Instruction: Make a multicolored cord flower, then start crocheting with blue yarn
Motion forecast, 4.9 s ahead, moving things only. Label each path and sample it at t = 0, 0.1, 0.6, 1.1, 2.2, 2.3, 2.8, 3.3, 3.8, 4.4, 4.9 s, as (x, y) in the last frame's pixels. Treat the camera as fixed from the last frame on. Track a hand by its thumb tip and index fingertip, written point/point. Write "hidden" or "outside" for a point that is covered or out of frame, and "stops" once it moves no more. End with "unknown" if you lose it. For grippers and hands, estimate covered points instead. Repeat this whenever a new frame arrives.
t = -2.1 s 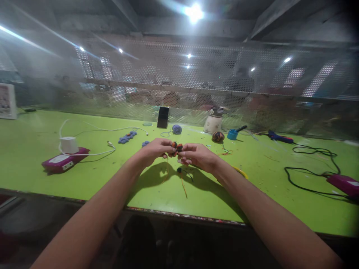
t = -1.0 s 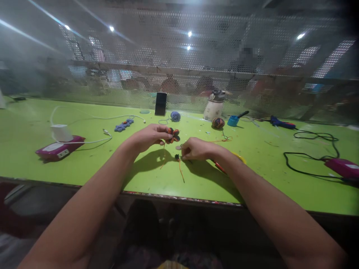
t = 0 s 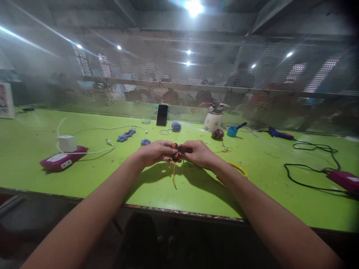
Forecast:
multicolored cord flower: (178, 152) (178, 152) (174, 146) (172, 147) (173, 146) stops
small dark cord knot with orange tail: (177, 157) (176, 157) (170, 152) hidden hidden hidden hidden hidden hidden hidden hidden
green crochet hook: hidden hidden hidden hidden hidden hidden hidden (197, 153) (197, 153) (197, 150) (201, 125)
left hand: (179, 153)/(181, 152) (179, 153)/(180, 153) (177, 148)/(177, 147) (177, 149)/(176, 150) (176, 148)/(177, 148) (176, 148)/(177, 148) (176, 148)/(177, 147) (175, 146)/(176, 144) (175, 145)/(176, 143) stops
right hand: (181, 154)/(181, 156) (182, 154)/(181, 155) (181, 156)/(182, 158) (180, 151)/(181, 153) (180, 148)/(181, 150) (180, 148)/(181, 150) (180, 147)/(181, 149) (190, 139)/(192, 143) (197, 147)/(198, 146) (203, 155)/(202, 156) (204, 133)/(202, 132)

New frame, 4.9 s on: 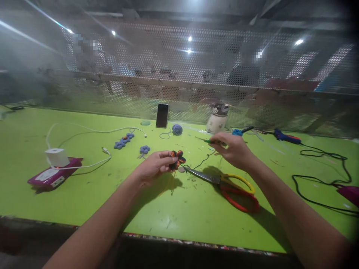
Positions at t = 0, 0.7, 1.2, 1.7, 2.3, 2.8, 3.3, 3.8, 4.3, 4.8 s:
multicolored cord flower: (177, 159) (178, 160) (179, 160) (180, 161) (181, 163) stops
green crochet hook: (208, 141) (226, 131) (227, 132) (198, 158) (194, 161) stops
left hand: (180, 160)/(180, 158) (181, 160)/(181, 160) (183, 161)/(183, 162) (183, 161)/(183, 163) (184, 162)/(185, 165) (185, 163)/(185, 166) (187, 163)/(187, 168) (187, 163)/(188, 168) (186, 163)/(187, 168) (185, 161)/(190, 165)
right hand: (209, 145)/(207, 144) (222, 139)/(226, 138) (222, 141)/(224, 137) (201, 163)/(200, 163) (200, 166)/(200, 166) (199, 168)/(200, 169) (199, 170)/(201, 171) stops

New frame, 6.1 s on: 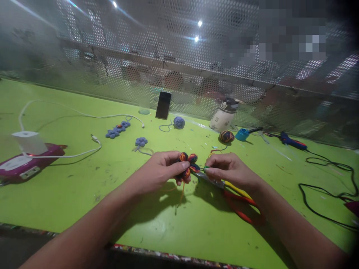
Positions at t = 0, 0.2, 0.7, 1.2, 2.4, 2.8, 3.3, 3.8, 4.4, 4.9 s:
multicolored cord flower: (187, 167) (187, 165) (190, 166) (191, 167) (201, 176) (210, 187) (209, 185) (213, 181) (223, 201) (220, 197)
left hand: (193, 164)/(192, 172) (193, 163)/(192, 171) (194, 164)/(195, 172) (196, 168)/(197, 170) (205, 177)/(205, 182) (211, 189)/(217, 188) (206, 187)/(208, 189) (211, 185)/(211, 186) (231, 216)/(230, 222) (226, 207)/(224, 207)

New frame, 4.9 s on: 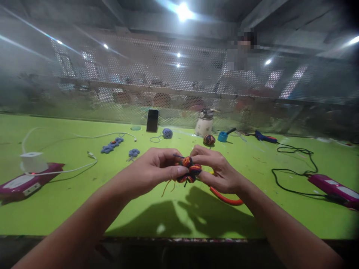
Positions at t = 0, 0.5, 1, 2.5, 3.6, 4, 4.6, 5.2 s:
multicolored cord flower: (189, 170) (196, 175) (193, 176) (183, 157) (187, 162) (188, 162) (200, 173) (206, 178)
left hand: (189, 171)/(189, 174) (196, 176)/(199, 179) (193, 176)/(194, 177) (184, 155)/(187, 155) (187, 160)/(191, 160) (189, 166)/(192, 161) (198, 176)/(201, 175) (202, 181)/(204, 181)
right hand: (197, 171)/(186, 171) (201, 164)/(185, 162) (198, 158)/(186, 158) (198, 161)/(197, 166) (200, 166)/(200, 172) (199, 167)/(198, 173) (204, 178)/(202, 185) (211, 183)/(209, 186)

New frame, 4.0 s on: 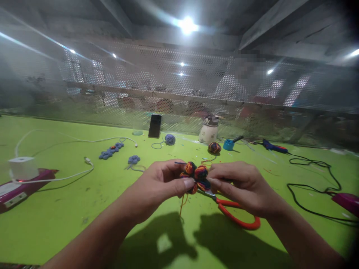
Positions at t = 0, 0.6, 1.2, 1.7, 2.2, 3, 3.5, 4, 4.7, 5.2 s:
multicolored cord flower: (196, 177) (211, 192) (219, 199) (206, 188) (182, 163) (181, 167) (184, 174) (186, 171) (182, 170) (180, 166)
green crochet hook: hidden hidden hidden hidden (182, 182) (181, 184) (181, 187) (180, 191) (176, 194) hidden
left hand: (198, 183)/(201, 176) (211, 198)/(214, 197) (215, 205)/(217, 204) (209, 200)/(219, 197) (188, 168)/(190, 164) (188, 171)/(189, 168) (192, 176)/(193, 178) (191, 176)/(195, 172) (185, 174)/(188, 172) (182, 171)/(187, 169)
right hand: (209, 183)/(207, 191) (216, 199)/(212, 205) (225, 206)/(221, 208) (211, 199)/(201, 190) (191, 178)/(186, 173) (195, 170)/(193, 174) (194, 168)/(191, 171) (196, 160)/(198, 167) (192, 171)/(194, 177) (192, 177)/(196, 183)

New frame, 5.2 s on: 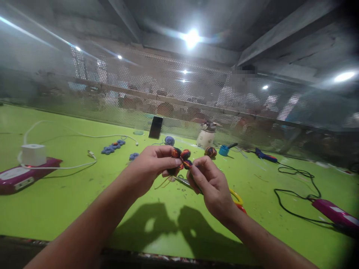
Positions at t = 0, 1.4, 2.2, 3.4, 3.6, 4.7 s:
green crochet hook: hidden (178, 145) (180, 148) (205, 163) (203, 166) (200, 167)
right hand: (192, 169)/(195, 175) (198, 171)/(197, 173) (198, 169)/(196, 173) (196, 175)/(189, 166) (193, 174)/(188, 170) (187, 175)/(193, 177)

